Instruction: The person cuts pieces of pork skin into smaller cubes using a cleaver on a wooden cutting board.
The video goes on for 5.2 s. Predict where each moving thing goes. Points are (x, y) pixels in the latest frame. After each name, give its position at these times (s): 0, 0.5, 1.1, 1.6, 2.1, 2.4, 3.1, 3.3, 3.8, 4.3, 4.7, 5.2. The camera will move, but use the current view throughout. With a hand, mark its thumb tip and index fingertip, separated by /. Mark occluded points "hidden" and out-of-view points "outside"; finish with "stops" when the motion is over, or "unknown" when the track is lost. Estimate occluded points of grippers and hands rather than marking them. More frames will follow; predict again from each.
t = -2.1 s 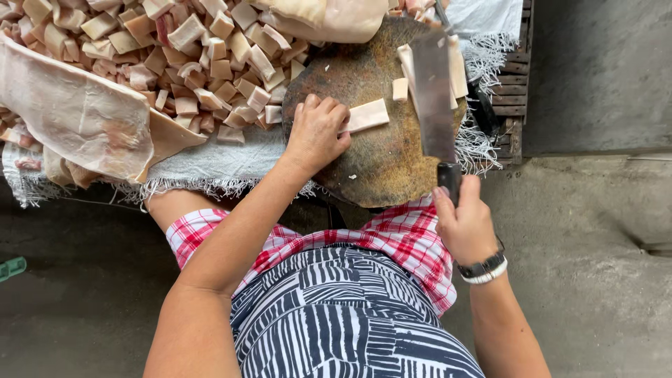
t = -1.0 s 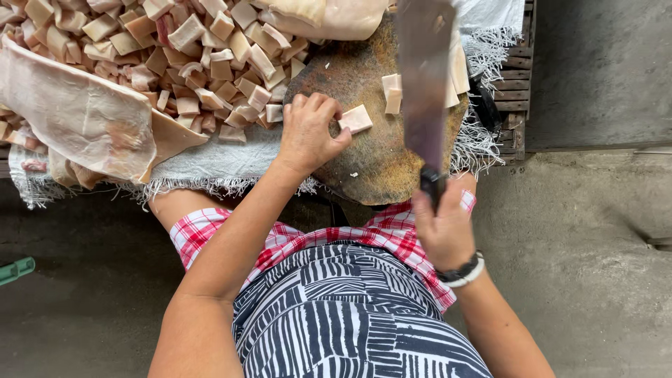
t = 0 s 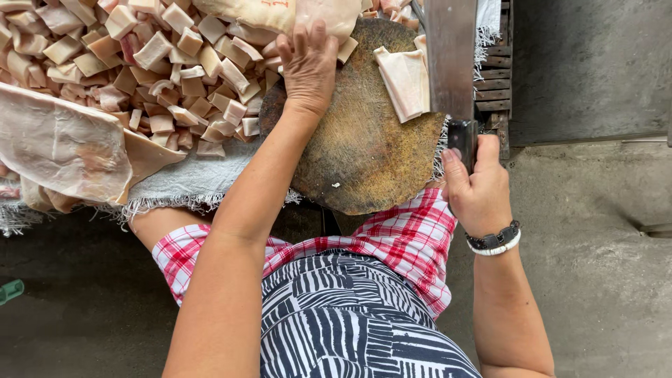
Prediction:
cleaver with black handle: (454, 76) (463, 89) (410, 136) (388, 156) (385, 140) (360, 151) (348, 157) (391, 122) (499, 110) (345, 169) (390, 140) (380, 145)
pork skin strip: (394, 84) (398, 96) (336, 151) (313, 153) (308, 148) (309, 149) (300, 153) (311, 140) hidden hidden hidden hidden
pork skin strip: (415, 82) (415, 82) (415, 82) (415, 82) (415, 82) (415, 82) (415, 82) (411, 86) (403, 95) (255, 100) (333, 137) (323, 135)
left hand: (320, 66)/(335, 52) (370, 88)/(386, 66) (329, 158)/(317, 130) (318, 159)/(302, 138) (322, 154)/(305, 135) (322, 159)/(306, 135) (313, 151)/(305, 139) (322, 141)/(323, 124) (397, 99)/(390, 73) (270, 103)/(262, 74) (321, 134)/(318, 120) (314, 149)/(310, 130)
right hand: (446, 152)/(463, 152) (452, 167)/(464, 169) (416, 210)/(429, 198) (403, 219)/(418, 207) (399, 212)/(415, 201) (378, 217)/(395, 208) (378, 219)/(394, 212) (410, 214)/(423, 207) (468, 202)/(482, 200) (377, 232)/(386, 224) (401, 203)/(418, 200) (395, 211)/(411, 199)

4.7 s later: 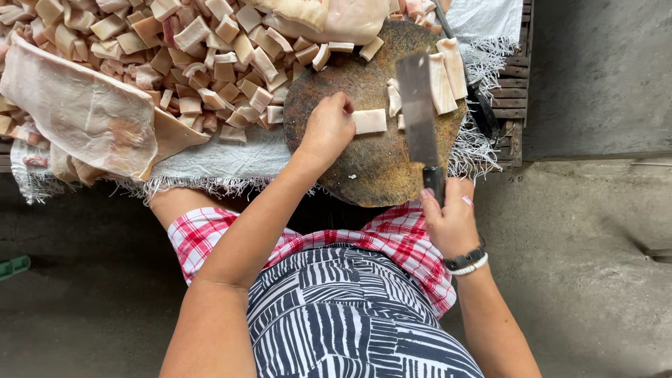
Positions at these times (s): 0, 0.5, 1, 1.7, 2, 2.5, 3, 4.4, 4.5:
cleaver with black handle: (421, 126) (410, 132) (416, 116) (410, 122) (515, 97) (530, 92) (364, 139) (409, 119) (435, 94)
pork skin strip: (364, 122) (354, 119) (348, 118) (350, 111) hidden hidden hidden hidden hidden
pork skin strip: (441, 84) (441, 84) (441, 84) (441, 84) (441, 84) (458, 91) (305, 58) (360, 109) (362, 109)
left hand: (352, 119)/(351, 105) (343, 133)/(341, 114) (341, 132)/(338, 116) (349, 119)/(350, 102) (424, 128)/(436, 98) (438, 83)/(441, 72) (300, 58)/(299, 42) (347, 120)/(347, 113) (347, 119)/(347, 113)
right hand: (427, 188)/(443, 186) (419, 196)/(435, 186) (420, 193)/(437, 187) (424, 201)/(435, 196) (488, 184)/(502, 181) (496, 177)/(510, 175) (392, 201)/(402, 197) (422, 190)/(439, 187) (435, 187)/(452, 184)

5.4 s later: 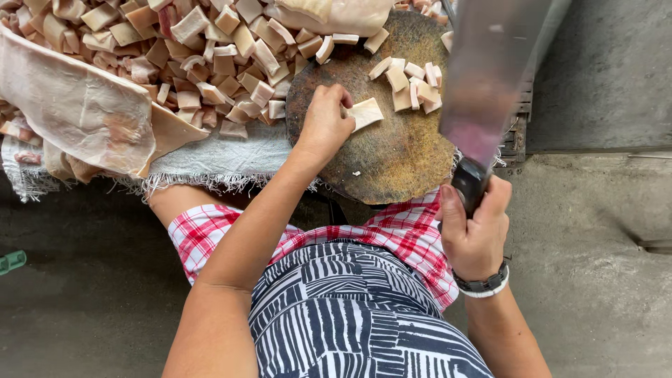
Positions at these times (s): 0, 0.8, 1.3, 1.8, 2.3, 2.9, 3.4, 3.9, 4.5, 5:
cleaver with black handle: (487, 94) (480, 94) (381, 143) (439, 89) (427, 21) (530, 108) (549, 81) (410, 128) (418, 144) (404, 136)
pork skin strip: (447, 42) (447, 42) (447, 42) (447, 42) (447, 42) (447, 42) (449, 38) (374, 114) (362, 121) (358, 124)
left hand: (348, 116)/(347, 106) (367, 131)/(356, 98) (324, 106)/(314, 82) (381, 90)/(377, 81) outside (434, 29)/(441, 3) (445, 40)/(448, 28) (354, 111)/(353, 106) (342, 133)/(341, 125) (346, 132)/(342, 124)
right hand: (444, 191)/(463, 186) (443, 185)/(463, 178) (400, 204)/(419, 195) (434, 176)/(446, 168) (425, 115)/(434, 110) (492, 186)/(501, 183) (503, 169)/(514, 166) (421, 190)/(432, 186) (431, 211)/(450, 189) (419, 204)/(436, 194)

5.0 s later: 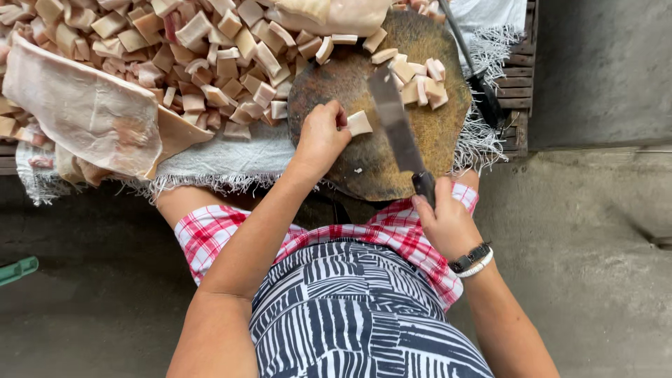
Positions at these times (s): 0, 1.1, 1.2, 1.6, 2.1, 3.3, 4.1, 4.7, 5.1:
cleaver with black handle: (400, 134) (448, 99) (423, 114) (390, 129) (411, 115) (412, 140) (446, 116) (429, 128) (412, 163)
small flat slab of pork skin: outside outside outside outside outside (351, 135) (350, 135) stops
left hand: (345, 132)/(341, 124) (357, 12)/(352, 3) outside outside outside (332, 154)/(335, 153) (334, 138)/(340, 153) (332, 143)/(337, 156) (332, 144)/(337, 154)
right hand: (416, 200)/(432, 189) (445, 177)/(455, 172) (434, 183)/(441, 177) (410, 188)/(424, 185) (423, 171)/(437, 166) (421, 204)/(432, 193) (426, 200)/(442, 191) (430, 210)/(443, 203) (428, 225)/(441, 220)

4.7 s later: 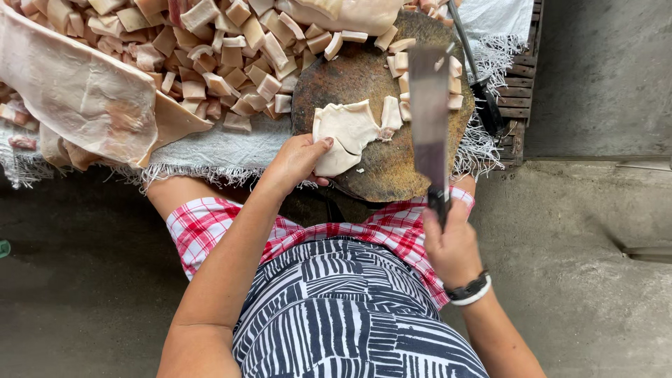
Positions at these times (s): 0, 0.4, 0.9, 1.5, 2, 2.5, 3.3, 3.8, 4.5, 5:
cleaver with black handle: (430, 131) (410, 166) (409, 183) (439, 109) (395, 141) (422, 111) (477, 84) (383, 130) (412, 111) (387, 119)
small flat slab of pork skin: (344, 135) (345, 136) (336, 134) (363, 126) (359, 134) (359, 125) (365, 122) (358, 126) stops
left hand: (330, 139)/(334, 153) (330, 141)/(334, 151) (321, 140)/(326, 148) (348, 128)/(350, 138) (357, 140)/(343, 137) (348, 128)/(340, 126) (353, 126)/(339, 116) (350, 119)/(341, 100) (349, 126)/(341, 116) (349, 119)/(345, 108)
right hand: (427, 215)/(439, 208) (423, 229)/(436, 224) (423, 245)/(438, 241) (440, 197)/(454, 193) (409, 200)/(426, 196) (421, 189)/(436, 182) (451, 178)/(469, 175) (399, 196)/(417, 189) (415, 196)/(431, 188) (401, 182)/(418, 178)

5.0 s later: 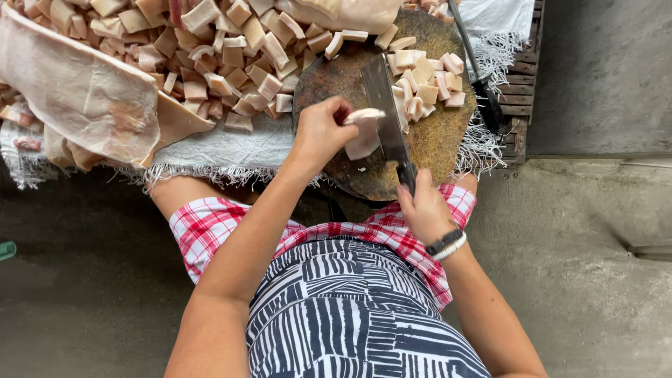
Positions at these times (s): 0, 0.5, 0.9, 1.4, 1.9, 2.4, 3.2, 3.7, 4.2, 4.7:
cleaver with black handle: (387, 124) (405, 107) (393, 149) (480, 92) (378, 131) (372, 110) (376, 133) (387, 147) (414, 126) (384, 147)
small flat slab of pork skin: (361, 131) (354, 109) (336, 103) (359, 122) (359, 122) (359, 130) (353, 127) (325, 102) (360, 126) (346, 128)
left hand: (350, 123)/(346, 112) (342, 104)/(335, 97) (330, 99)/(326, 91) (344, 105)/(330, 86) (338, 110)/(326, 91) (354, 124)/(347, 111) (351, 118)/(334, 87) (319, 118)/(315, 99) (356, 130)/(352, 105) (327, 144)/(327, 133)
right hand: (401, 186)/(417, 183) (406, 189)/(421, 182) (408, 210)/(423, 208) (447, 181)/(463, 182) (400, 192)/(416, 185) (390, 178)/(406, 174) (398, 202)/(412, 195) (408, 214)/(422, 212) (423, 197)/(433, 193) (408, 209)/(422, 202)

